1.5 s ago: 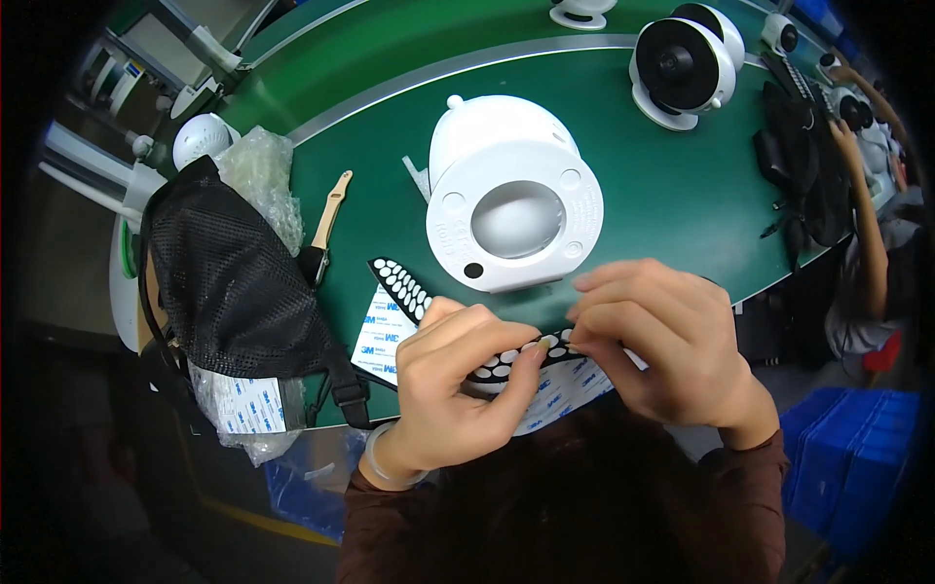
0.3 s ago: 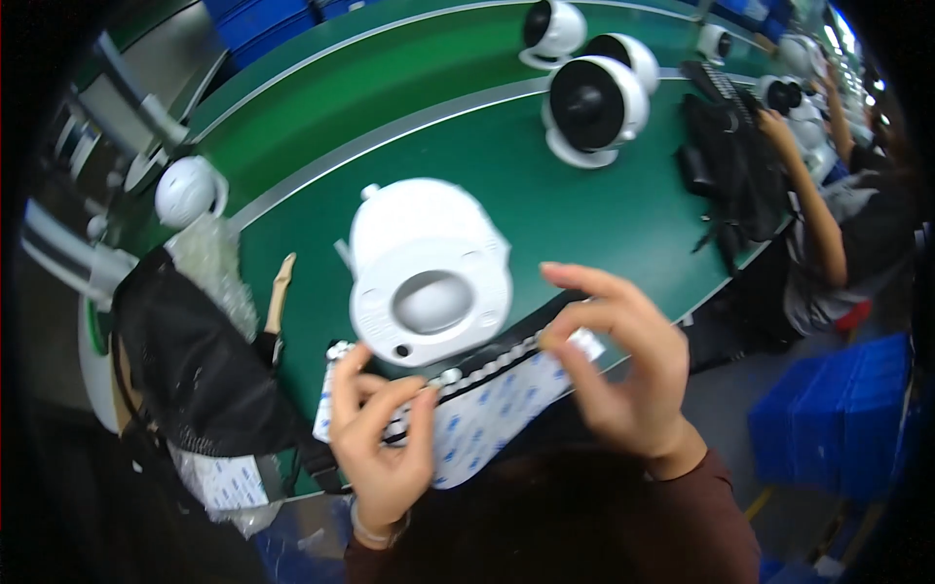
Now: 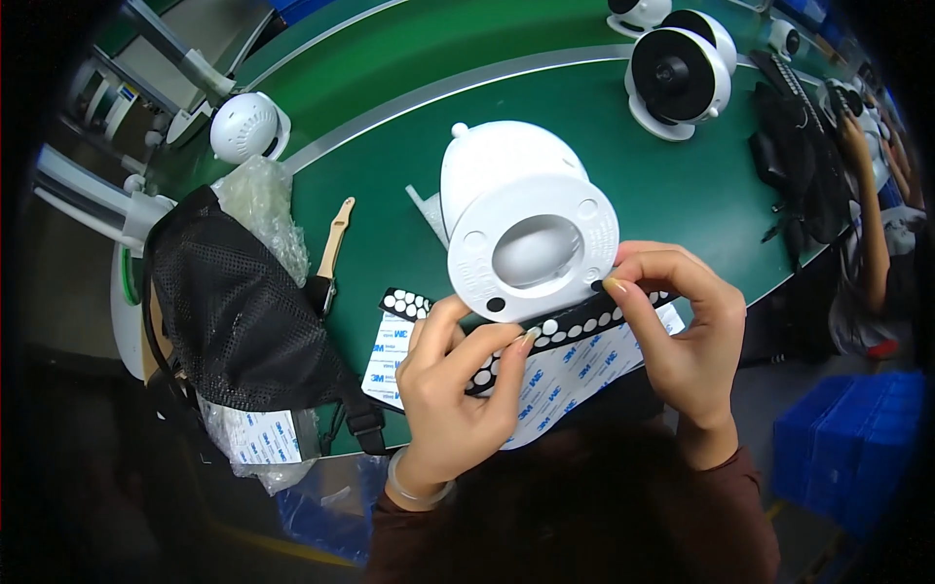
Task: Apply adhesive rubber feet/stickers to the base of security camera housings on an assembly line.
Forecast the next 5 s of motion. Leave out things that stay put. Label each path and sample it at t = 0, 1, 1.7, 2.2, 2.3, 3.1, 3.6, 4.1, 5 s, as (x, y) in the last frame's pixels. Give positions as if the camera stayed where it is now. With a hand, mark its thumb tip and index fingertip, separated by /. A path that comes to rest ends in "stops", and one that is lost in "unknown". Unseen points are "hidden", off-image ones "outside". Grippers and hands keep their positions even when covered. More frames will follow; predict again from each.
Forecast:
black sheet of adhesive rubber feet: (538, 337) (539, 339) (568, 384) (559, 372) (531, 384) (539, 353) hidden hidden (537, 374)
round black rubber foot: (598, 286) (587, 281) (599, 266) stops
left hand: (522, 348)/(515, 334) (518, 356)/(512, 342) (538, 384)/(550, 373) (537, 366)/(542, 364) (543, 363)/(544, 366) (519, 353)/(519, 350) unknown
right hand: (614, 285)/(623, 274) (604, 275)/(619, 272) (601, 378)/(599, 360) (599, 372)/(597, 351) (594, 361)/(596, 344) (609, 359)/(605, 352) (622, 194)/(624, 186) (614, 195)/(619, 193) (587, 358)/(570, 340)

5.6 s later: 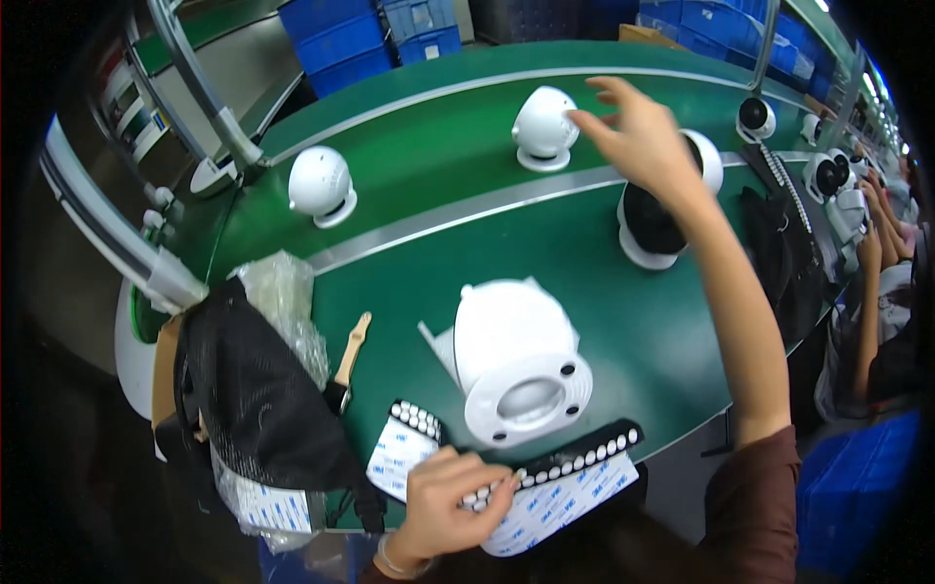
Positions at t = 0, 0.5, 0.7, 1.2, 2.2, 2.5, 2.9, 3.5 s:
white camera housing with ring base: (546, 127) (521, 103) (733, 109) (734, 236) stops
black sheet of adhesive rubber feet: (523, 479) (528, 482) (516, 487) (535, 498) (538, 478) (540, 478) (533, 479) (529, 485)
left hand: (511, 480)/(506, 478) (506, 486)/(508, 480) (499, 492)/(498, 484) (513, 502)/(523, 486) (527, 475)/(527, 473) (530, 473)/(534, 471) (525, 471)/(527, 476) (522, 472)/(519, 479)
right hand: (574, 117)/(602, 89) (522, 89)/(554, 56) (737, 139)/(740, 43) (748, 249)/(753, 189) (587, 472)/(582, 462) (579, 475)/(574, 468) (573, 473)/(567, 464) (562, 476)/(562, 471)

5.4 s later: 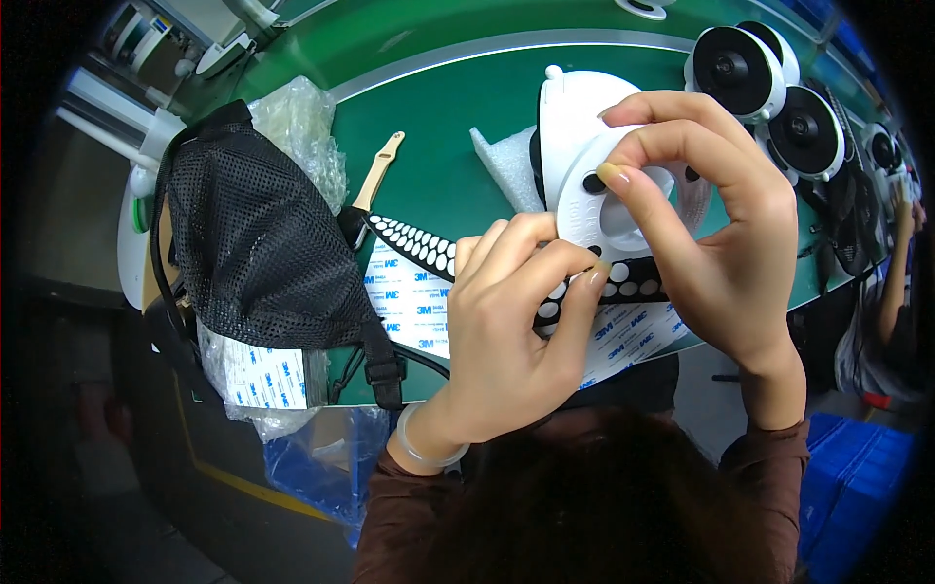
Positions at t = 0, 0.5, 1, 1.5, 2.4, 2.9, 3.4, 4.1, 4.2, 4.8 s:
white camera housing with ring base: (602, 164) (613, 165) (608, 63) outside outside stops
black sheet of adhesive rubber feet: (609, 283) (612, 283) (595, 325) (570, 327) (614, 327) (555, 309) (550, 311) (538, 324) (548, 328) (548, 321)
left hand: (590, 281)/(587, 275) (593, 276)/(587, 271) (562, 338)/(560, 325) (542, 345)/(548, 327) (580, 332)/(587, 317) (518, 304)/(526, 291) (495, 311)/(510, 294) (506, 315)/(517, 302) (516, 317)/(522, 307) (523, 313)/(526, 298)
right hand: (625, 174)/(628, 164) (635, 155)/(642, 84) outside (496, 13)/(485, 11) (783, 221)/(773, 167) (688, 367)/(681, 382) (609, 318)/(594, 318) (633, 422)/(645, 390) (625, 486)/(630, 471) (620, 481)/(622, 445)

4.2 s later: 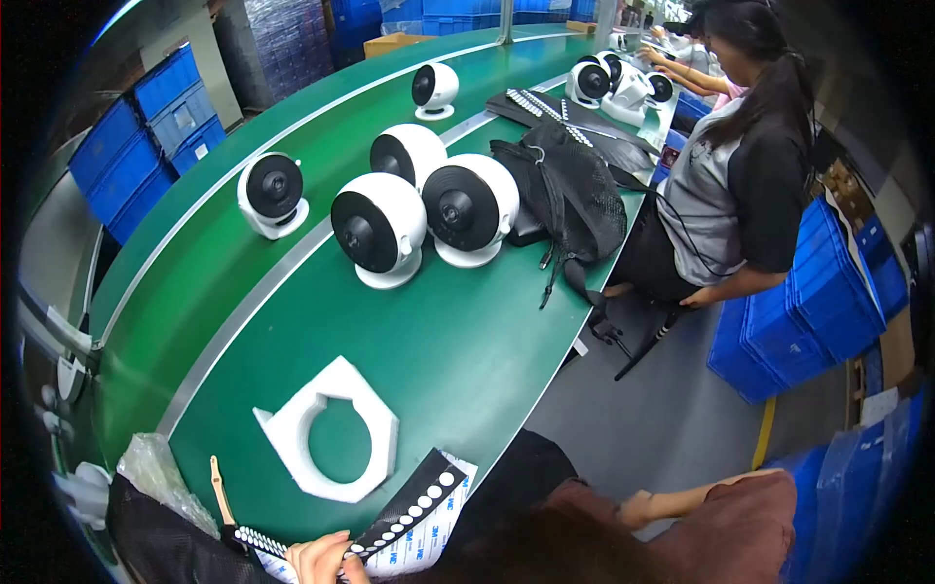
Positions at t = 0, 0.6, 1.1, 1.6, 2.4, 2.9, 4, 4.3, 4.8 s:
black sheet of adhesive rubber feet: (373, 537) (366, 536) (370, 537) (370, 532) (372, 531) (368, 534) (368, 540) (367, 534) (390, 521)
left hand: (350, 543)/(344, 538) (349, 540)/(339, 534) (352, 548)/(342, 544) (350, 541)/(341, 533) (352, 540)/(344, 534) (348, 543)/(342, 536) (355, 545)/(346, 535) (356, 535)/(348, 528) (385, 533)/(374, 531)
right hand: (612, 521)/(607, 507) (582, 540)/(555, 521) (607, 533)/(594, 514) (603, 532)/(588, 516) (614, 537)/(597, 526) (624, 538)/(606, 530) (601, 527)/(582, 527) (615, 523)/(596, 525) (594, 455)/(575, 451)

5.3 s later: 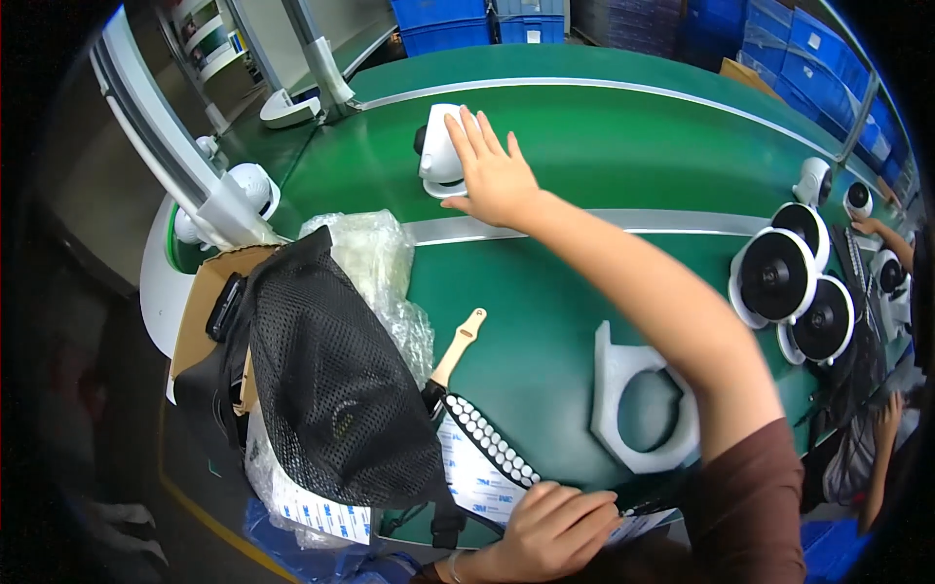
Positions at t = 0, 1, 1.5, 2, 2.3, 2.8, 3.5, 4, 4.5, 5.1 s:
white camera housing with ring base: (443, 149) (671, 391) (683, 424) (683, 424) (683, 424) (683, 424) (683, 424) (686, 416) (693, 432) (693, 432)
black sheet of adhesive rubber feet: (621, 507) (633, 487) (642, 526) (650, 525) (646, 525) (643, 529) (628, 508) (643, 505) (627, 544) (656, 541)
left hand: (611, 516)/(610, 508) (618, 490)/(619, 484) (626, 522)/(629, 521) (641, 515)/(642, 520) (637, 514)/(640, 522) (631, 516)/(631, 523) (618, 505)/(620, 506) (632, 499)/(634, 497) (603, 542)/(614, 534) (638, 530)/(651, 533)
right hand: (452, 204)/(451, 119) (673, 361)/(646, 341) (681, 522)/(686, 515) (675, 517)/(686, 513) (672, 515)/(678, 511) (667, 523)/(675, 519) (688, 513)/(695, 513) (672, 475)/(677, 471) (694, 522)/(696, 504) (673, 536)/(680, 535)

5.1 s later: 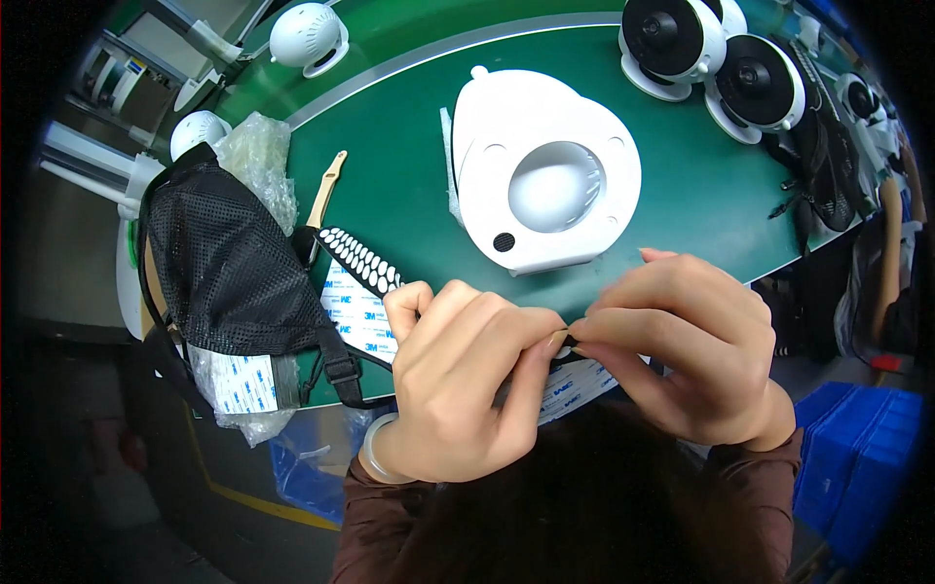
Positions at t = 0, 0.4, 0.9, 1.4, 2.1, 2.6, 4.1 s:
black sheet of adhesive rubber feet: (562, 347) (561, 341) (554, 340) (555, 336) (557, 307) (516, 338) (548, 351)
round black rubber foot: hidden hidden hidden (556, 322) (611, 231) stops
left hand: (536, 333)/(545, 330) (529, 331)/(542, 328) (526, 325)/(534, 327) (527, 316)/(535, 324) (540, 301)/(538, 292) (493, 333)/(496, 317) unknown
right hand: (597, 343)/(592, 331) (594, 332)/(596, 322) (590, 324)/(587, 323) (589, 326)/(587, 316) (626, 225)/(630, 217) (660, 250)/(661, 235) (584, 340)/(583, 327)

